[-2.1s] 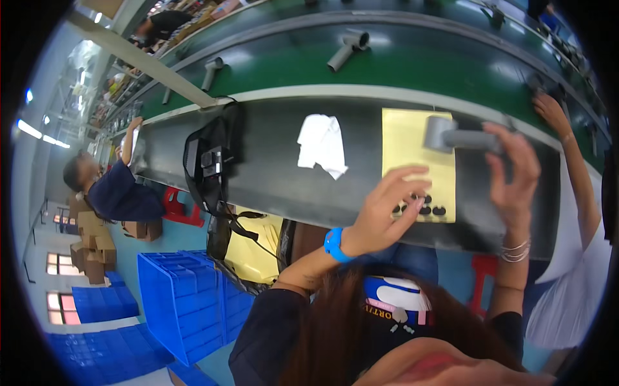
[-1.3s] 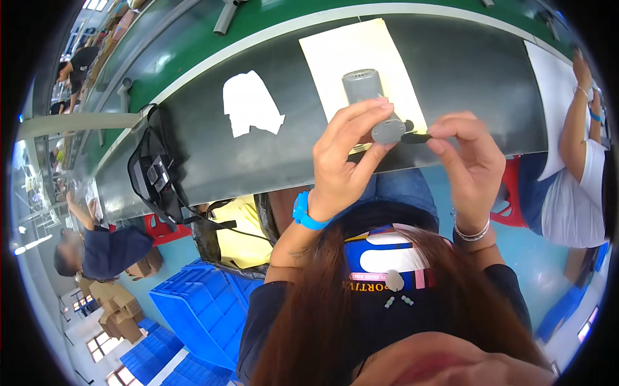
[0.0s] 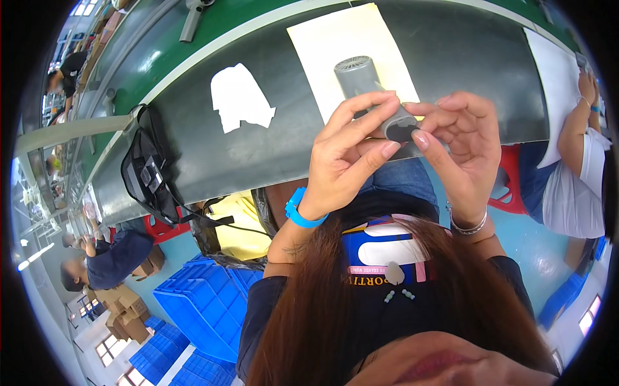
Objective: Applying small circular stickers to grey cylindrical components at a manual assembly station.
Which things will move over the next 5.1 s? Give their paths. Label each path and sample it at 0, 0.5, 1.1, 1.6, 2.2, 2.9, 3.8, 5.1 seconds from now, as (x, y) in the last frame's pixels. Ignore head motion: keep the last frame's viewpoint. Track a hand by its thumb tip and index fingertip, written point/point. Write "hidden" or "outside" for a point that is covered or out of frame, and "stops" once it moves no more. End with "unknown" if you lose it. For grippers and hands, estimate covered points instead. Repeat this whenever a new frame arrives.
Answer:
grey hair dryer housing: (371, 95) (369, 92) (371, 91) (375, 92) (383, 92) (350, 86) stops
black round sticker: (401, 133) (399, 131) (400, 132) (400, 133) (410, 133) (363, 104) (369, 99) (374, 114)
left hand: (392, 146)/(395, 102) (390, 143)/(393, 101) (388, 142)/(395, 103) (390, 142)/(396, 105) (397, 144)/(404, 110) (332, 106)/(357, 80) (378, 118)/(365, 79) (376, 127)/(376, 93)
right hand: (419, 136)/(442, 98) (418, 135)/(442, 97) (417, 136)/(442, 99) (418, 137)/(442, 99) (430, 133)/(455, 92) (433, 107)/(446, 72) (375, 134)/(377, 80) (376, 126)/(381, 85)

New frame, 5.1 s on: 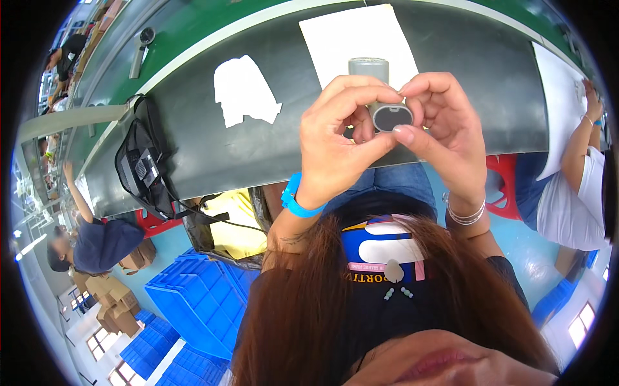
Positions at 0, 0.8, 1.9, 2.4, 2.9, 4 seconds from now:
grey hair dryer housing: (379, 93) outside (175, 17) stops
grey hair dryer housing: hidden outside outside outside outside (345, 124)
black round sticker: (392, 118) outside hidden hidden hidden hidden
left hand: (390, 131)/(395, 97) outside (209, 107)/(197, 96) outside outside (366, 78)/(373, 76)
right hand: (394, 130)/(402, 90) (401, 81)/(406, 63) (416, 90)/(414, 81) (416, 82)/(417, 75) (450, 105)/(449, 98) (397, 111)/(400, 105)

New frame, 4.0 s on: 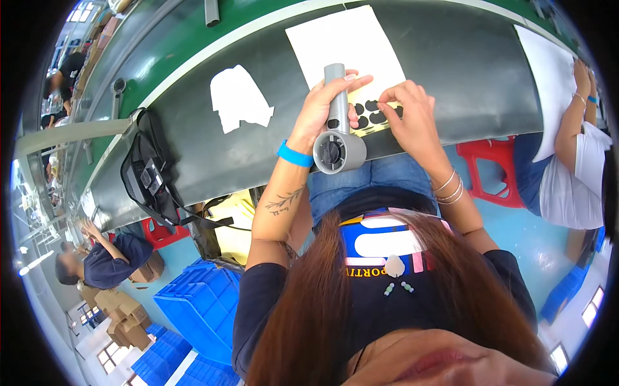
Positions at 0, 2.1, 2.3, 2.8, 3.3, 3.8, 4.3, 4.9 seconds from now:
grey hair dryer housing: (338, 125) (356, 113) (357, 110) (347, 116) (347, 109) (356, 113) stops
black round sticker: hidden (387, 149) (389, 145) (379, 148) (389, 123) (399, 143) (391, 152) (388, 150)
left hand: (348, 77)/(357, 75) (380, 173)/(381, 123) (380, 162)/(383, 119) (361, 162)/(371, 126) (357, 152)/(362, 117) (364, 157)/(370, 122) (373, 166)/(379, 124) (375, 159)/(381, 122)
right hand: (383, 106)/(385, 100) (404, 143)/(409, 140) (406, 142)/(411, 140) (398, 143)/(400, 139) (409, 123)/(410, 118) (414, 139)/(417, 135) (407, 146)/(410, 142) (407, 146)/(410, 145)

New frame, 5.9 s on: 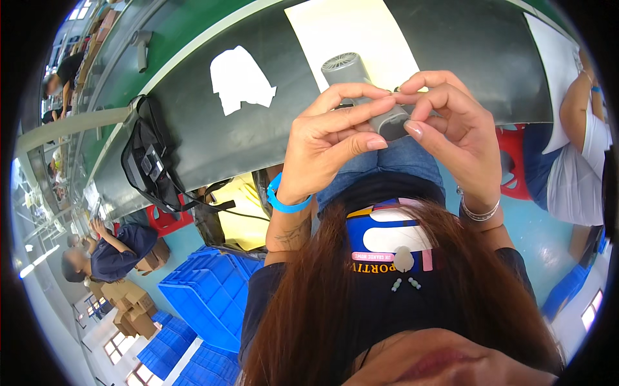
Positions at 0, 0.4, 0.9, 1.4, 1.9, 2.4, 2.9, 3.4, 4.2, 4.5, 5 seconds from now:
grey hair dryer housing: (362, 92) (363, 91) (365, 91) (360, 89) (345, 73) outside outside hidden hidden hidden hidden
grey hair dryer housing: outside outside outside outside outside outside outside outside (256, 3) (326, 22) (332, 27)
black round sticker: (393, 129) (393, 128) (395, 129) (387, 126) (356, 91) outside hidden hidden hidden hidden hidden
yellow sticker sheet: (351, 52) (351, 52) (351, 52) (351, 52) (351, 52) (351, 52) (351, 52) (352, 95) (360, 26) stops
right hand: (412, 125)/(416, 120) (411, 124)/(416, 119) (412, 125)/(416, 120) (409, 116)/(415, 96) (364, 80)/(350, 57) outside outside (389, 69)/(386, 40) (378, 34)/(367, 15) (377, 69)/(376, 59) (367, 61)/(368, 54)

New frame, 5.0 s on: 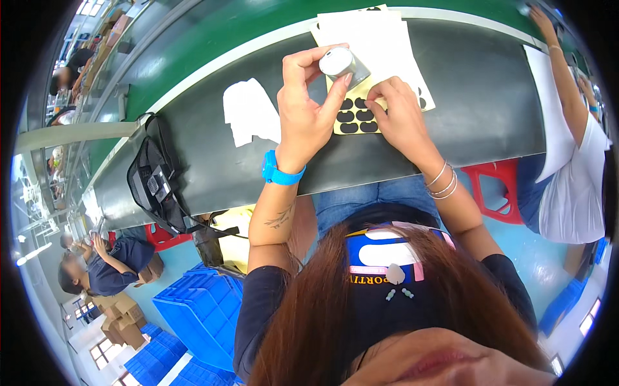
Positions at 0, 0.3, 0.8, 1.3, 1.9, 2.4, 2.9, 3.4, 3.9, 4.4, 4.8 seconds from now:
grey hair dryer housing: (343, 66) (356, 78) (371, 85) (371, 86) (371, 85) (371, 86) (370, 87) (369, 86) (370, 87) (366, 83) (348, 77)
black round sticker: (361, 103) (395, 115) (394, 117) (395, 120) (396, 120) (397, 122) (397, 120) (398, 120) (405, 120) (384, 109) (337, 104)
left hand: (349, 78)/(327, 54) (361, 100)/(346, 69) (380, 127)/(388, 95) (386, 137)/(388, 93) (386, 131)/(390, 95) (385, 133)/(388, 97) (386, 131)/(389, 96) (387, 132)/(390, 97) (393, 133)/(397, 101) (375, 120)/(376, 89) (350, 97)/(345, 83)
right hand: (375, 103)/(377, 96) (403, 122)/(405, 117) (413, 116)/(429, 85) (414, 118)/(429, 93) (413, 118)/(430, 92) (415, 121)/(431, 93) (416, 119)/(430, 90) (415, 119)/(427, 91) (426, 118)/(439, 88) (412, 99)/(412, 58) (359, 95)/(332, 73)

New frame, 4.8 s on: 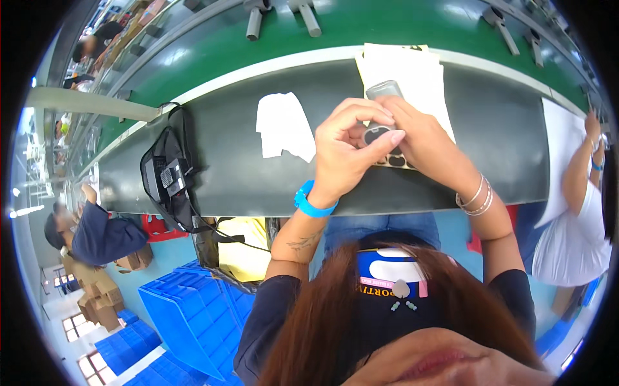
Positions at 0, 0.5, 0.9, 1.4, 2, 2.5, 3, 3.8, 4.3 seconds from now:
grey hair dryer housing: (382, 108) (428, 3) hidden hidden hidden hidden hidden hidden hidden
grey hair dryer housing: (307, 14) (307, 14) (287, 19) (391, 89) (401, 92) (405, 116) (409, 123) stops
black round sticker: hidden (381, 138) (381, 138) (381, 138) (384, 137) (446, 158) (429, 159) stops
yellow sticker sheet: (403, 104) (403, 104) (403, 104) (410, 112) (408, 108) (413, 113) stops
left hand: (393, 133)/(392, 120) (315, 33)/(291, 25) (278, 9)/(268, 0) (399, 90)/(395, 64) (410, 103)/(410, 74) (412, 150)/(416, 119) (415, 169)/(424, 131) (418, 165)/(429, 137) (418, 165)/(432, 140)
right hand: (395, 130)/(376, 105) (434, 17)/(419, 3) (450, 105)/(450, 88) (431, 165)/(425, 148) (396, 140)/(400, 134) (459, 162)/(475, 146) (443, 160)/(464, 146) stops

